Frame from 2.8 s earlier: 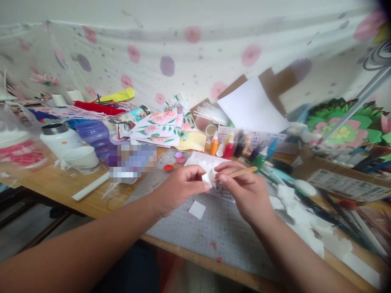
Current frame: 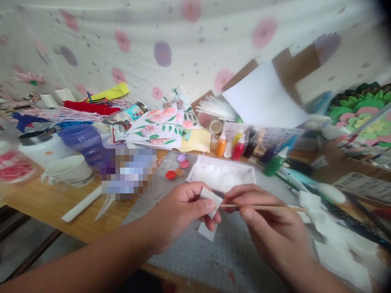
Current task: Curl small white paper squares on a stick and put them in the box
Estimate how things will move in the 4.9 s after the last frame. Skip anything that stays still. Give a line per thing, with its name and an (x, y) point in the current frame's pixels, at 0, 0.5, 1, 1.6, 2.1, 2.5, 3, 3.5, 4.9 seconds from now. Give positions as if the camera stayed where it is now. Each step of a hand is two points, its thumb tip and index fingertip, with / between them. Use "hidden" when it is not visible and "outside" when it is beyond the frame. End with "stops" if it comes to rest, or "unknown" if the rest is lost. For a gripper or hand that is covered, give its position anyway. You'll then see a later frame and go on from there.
thin wooden stick: (263, 208) (273, 222) (273, 224) (278, 225) (281, 227) (280, 229) (282, 225) (277, 219) (279, 185)
small white paper square: (211, 202) (215, 202) (216, 202) (217, 203) (218, 203) (218, 204) (220, 202) (222, 200) (230, 185)
left hand: (220, 202)/(217, 210) (223, 196)/(223, 209) (224, 198)/(226, 211) (224, 201)/(225, 215) (227, 201)/(226, 213) (228, 201)/(225, 214) (230, 201)/(224, 212) (212, 185)/(203, 190) (205, 177)/(202, 165)
right hand: (240, 210)/(234, 207) (243, 219)/(240, 216) (242, 216)/(237, 216) (244, 216)/(240, 216) (246, 217)/(240, 218) (247, 218)/(240, 219) (246, 216)/(241, 217) (245, 212)/(238, 210) (251, 184)/(254, 190)

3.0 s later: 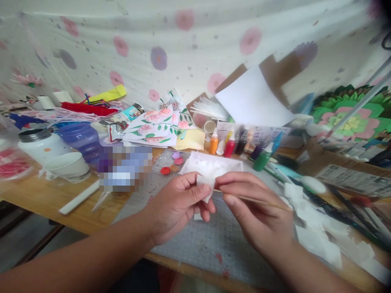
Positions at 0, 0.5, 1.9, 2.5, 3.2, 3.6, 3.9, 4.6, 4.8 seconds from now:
thin wooden stick: (252, 199) (250, 197) (256, 171) (258, 190) (257, 192) (255, 193) (252, 194) (253, 181) (256, 183)
small white paper square: (205, 187) (205, 185) (215, 174) (207, 187) (207, 190) (208, 189) (209, 187) (215, 179) (213, 184)
left hand: (213, 186)/(208, 196) (199, 174)/(191, 179) (195, 170)/(193, 160) (212, 181)/(210, 189) (214, 185)/(213, 191) (213, 184)/(210, 191) (210, 183)/(200, 193) (195, 168)/(196, 170) (204, 169)/(203, 161)
right hand: (225, 197)/(218, 194) (225, 194)/(218, 191) (233, 172)/(235, 177) (237, 193)/(238, 193) (232, 194)/(229, 193) (228, 190)/(222, 192) (226, 193)/(220, 192) (232, 179)/(226, 180) (233, 183)/(228, 185)

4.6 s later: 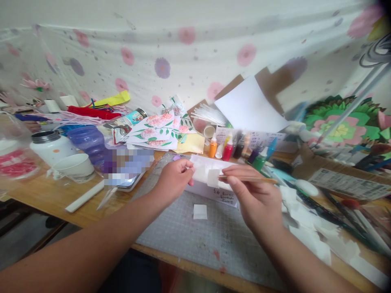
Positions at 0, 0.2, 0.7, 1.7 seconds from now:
thin wooden stick: (247, 179) (249, 181) (247, 186) (250, 187)
small white paper square: (213, 178) (211, 181) (204, 183) (209, 182)
left hand: (196, 169)/(196, 171) (204, 169)/(203, 162) (212, 181)/(208, 189) (204, 175)/(194, 188)
right hand: (229, 178)/(223, 179) (229, 181)/(225, 182) (228, 189)/(226, 185) (226, 185)/(221, 184)

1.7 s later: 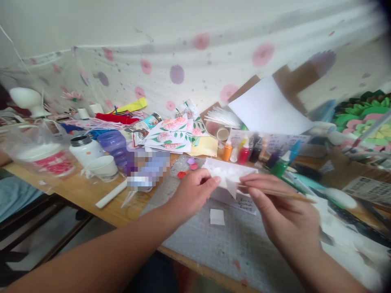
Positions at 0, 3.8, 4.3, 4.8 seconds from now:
thin wooden stick: (276, 194) (270, 179) stops
right hand: (248, 191)/(243, 190) (251, 174)/(246, 177) stops

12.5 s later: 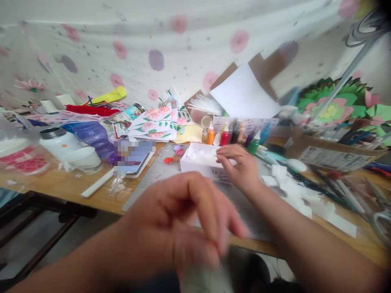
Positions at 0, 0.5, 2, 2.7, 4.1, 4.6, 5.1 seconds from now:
small white paper square: hidden (196, 183) (196, 171) (198, 172) (199, 179) stops
right hand: (220, 154)/(217, 161) (222, 153)/(218, 161) (218, 168)/(213, 164) (216, 168)/(214, 166) (216, 172)/(211, 170) stops

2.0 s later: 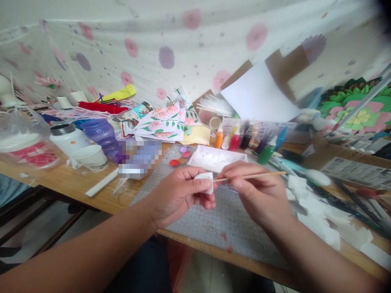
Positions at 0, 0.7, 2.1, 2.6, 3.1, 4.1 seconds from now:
small white paper square: (205, 182) (206, 182) (208, 191) (206, 187) (207, 189) (208, 192)
left hand: (215, 184)/(215, 191) (215, 179)/(212, 189) (217, 192)/(211, 196) (215, 188)/(209, 195) (216, 191)/(211, 198) (217, 196)/(211, 200)
right hand: (231, 181)/(227, 177) (228, 180)/(228, 179) (229, 187)/(225, 185) (227, 185)/(223, 184) (231, 187)/(226, 185) (223, 188)/(219, 190)

